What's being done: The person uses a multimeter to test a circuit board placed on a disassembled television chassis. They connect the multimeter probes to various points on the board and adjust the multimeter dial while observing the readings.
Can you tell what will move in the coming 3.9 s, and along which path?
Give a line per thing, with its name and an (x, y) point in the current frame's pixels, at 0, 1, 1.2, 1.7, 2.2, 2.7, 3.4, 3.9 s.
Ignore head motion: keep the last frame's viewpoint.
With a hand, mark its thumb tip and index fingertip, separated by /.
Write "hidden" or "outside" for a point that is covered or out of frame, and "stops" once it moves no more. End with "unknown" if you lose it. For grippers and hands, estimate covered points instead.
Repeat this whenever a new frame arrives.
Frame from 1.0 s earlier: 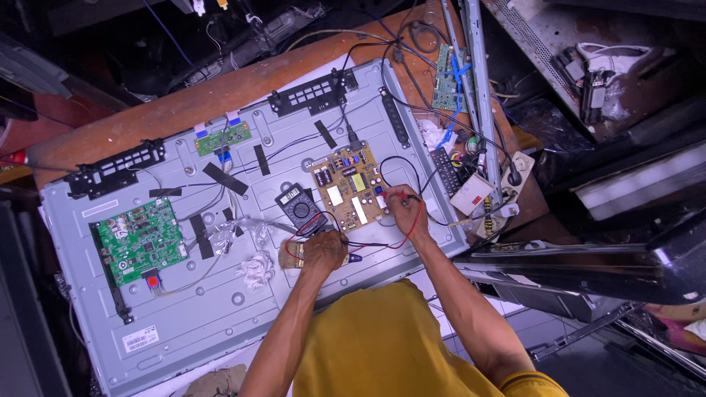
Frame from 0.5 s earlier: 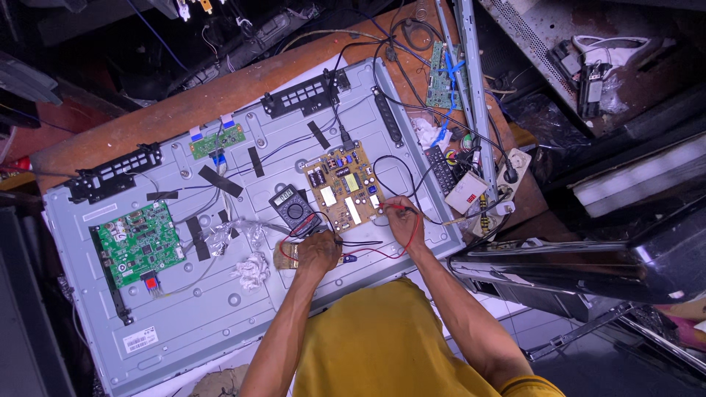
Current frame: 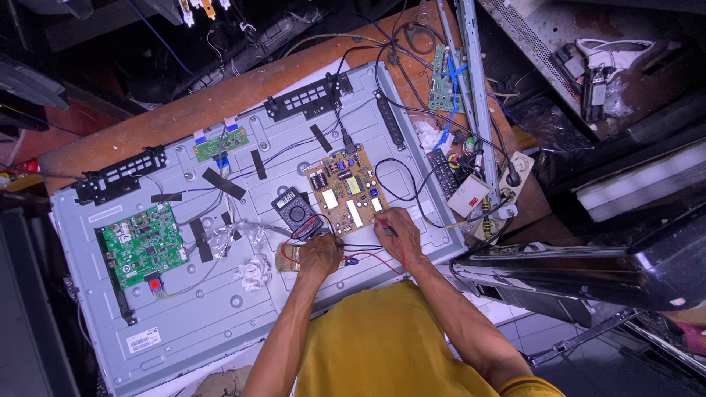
red multimeter probe: (387, 227) (383, 220) (379, 210) (377, 205) stops
right hand: (377, 222)/(377, 220) (373, 215)/(373, 214) (371, 203)/(368, 200) stops

